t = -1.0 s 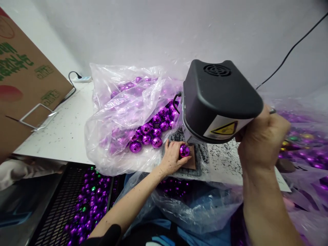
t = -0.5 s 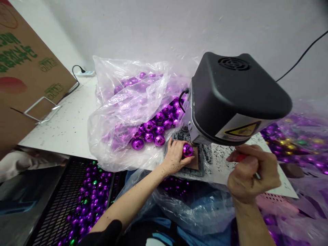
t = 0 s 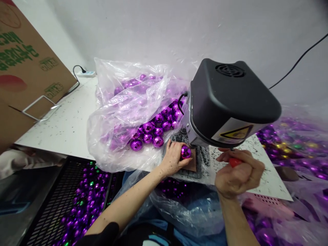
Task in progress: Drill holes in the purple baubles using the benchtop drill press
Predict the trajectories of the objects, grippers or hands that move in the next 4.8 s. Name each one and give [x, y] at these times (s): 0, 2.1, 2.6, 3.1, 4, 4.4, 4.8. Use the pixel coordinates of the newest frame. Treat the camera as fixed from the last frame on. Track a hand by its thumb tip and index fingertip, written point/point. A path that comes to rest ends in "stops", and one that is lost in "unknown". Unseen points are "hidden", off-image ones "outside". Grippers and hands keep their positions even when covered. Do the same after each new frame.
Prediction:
purple faceted bauble: [158, 141] [165, 150] [176, 152] [183, 150] [185, 151] stops
drill press feed lever: [236, 162] hidden hidden hidden [276, 108] [265, 159] [260, 166]
left hand: [191, 158]/[187, 148] [161, 142]/[167, 141] [179, 155]/[178, 145] [188, 156]/[185, 144] [191, 158]/[186, 146] stops

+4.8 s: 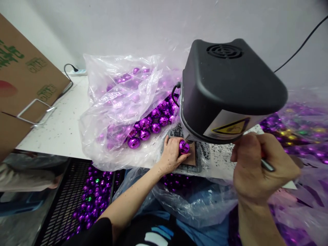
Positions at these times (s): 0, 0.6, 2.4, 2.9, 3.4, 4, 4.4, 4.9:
purple faceted bauble: hidden hidden [146, 125] [163, 147] [171, 146] [179, 146] [183, 147] [183, 146]
drill press feed lever: [259, 160] [242, 167] [279, 94] [278, 93] [278, 91] [278, 91] [279, 91] [258, 157]
left hand: [189, 153]/[185, 139] [189, 153]/[185, 140] [150, 131]/[151, 122] [158, 142]/[166, 142] [178, 152]/[173, 137] [185, 151]/[180, 137] [188, 153]/[185, 140] [188, 153]/[185, 142]
right hand: [241, 138]/[237, 151] [232, 148]/[225, 148] [250, 85]/[254, 107] unknown

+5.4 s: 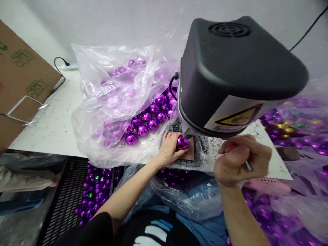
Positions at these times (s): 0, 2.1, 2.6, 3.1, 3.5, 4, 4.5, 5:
purple faceted bauble: [153, 125] [154, 125] [170, 146] [177, 144] [181, 143] stops
drill press feed lever: [241, 156] [297, 90] [295, 85] [293, 81] [292, 78] [299, 89] [243, 151] [235, 151]
left hand: [187, 149]/[184, 136] [157, 129]/[157, 120] [166, 137]/[174, 142] [184, 149]/[179, 134] [187, 150]/[183, 136] stops
right hand: [236, 145]/[229, 139] [280, 73]/[257, 105] unknown

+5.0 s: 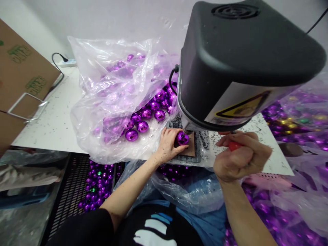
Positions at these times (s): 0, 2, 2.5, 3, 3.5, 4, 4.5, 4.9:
purple faceted bauble: [143, 126] [158, 133] [173, 138] [181, 138] stops
drill press feed lever: [236, 146] hidden hidden [303, 65] [306, 78] [251, 156] [243, 155] [238, 155]
left hand: [188, 145]/[183, 132] [152, 126]/[161, 128] [178, 142]/[175, 129] [188, 146]/[183, 131] stops
right hand: [239, 146]/[229, 138] [268, 61]/[257, 89] unknown

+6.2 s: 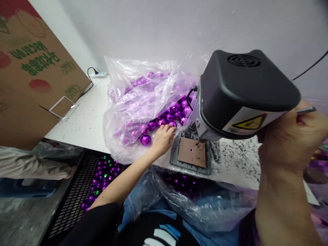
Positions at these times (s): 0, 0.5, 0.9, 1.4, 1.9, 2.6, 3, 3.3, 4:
purple faceted bauble: [173, 126] [177, 135] [180, 147] [187, 148] [190, 146] [193, 147] stops
drill press feed lever: [301, 111] [302, 109] [301, 108] [300, 106] [301, 104] [301, 113] [302, 119] [259, 160] [245, 158]
left hand: [174, 136]/[177, 129] [171, 132]/[177, 130] [180, 146]/[180, 140] [191, 154]/[191, 141] [197, 153]/[191, 140] [200, 154]/[194, 141] stops

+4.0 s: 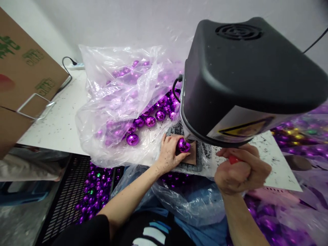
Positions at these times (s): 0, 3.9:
left hand: [189, 152]/[184, 138] [159, 145]/[171, 150]

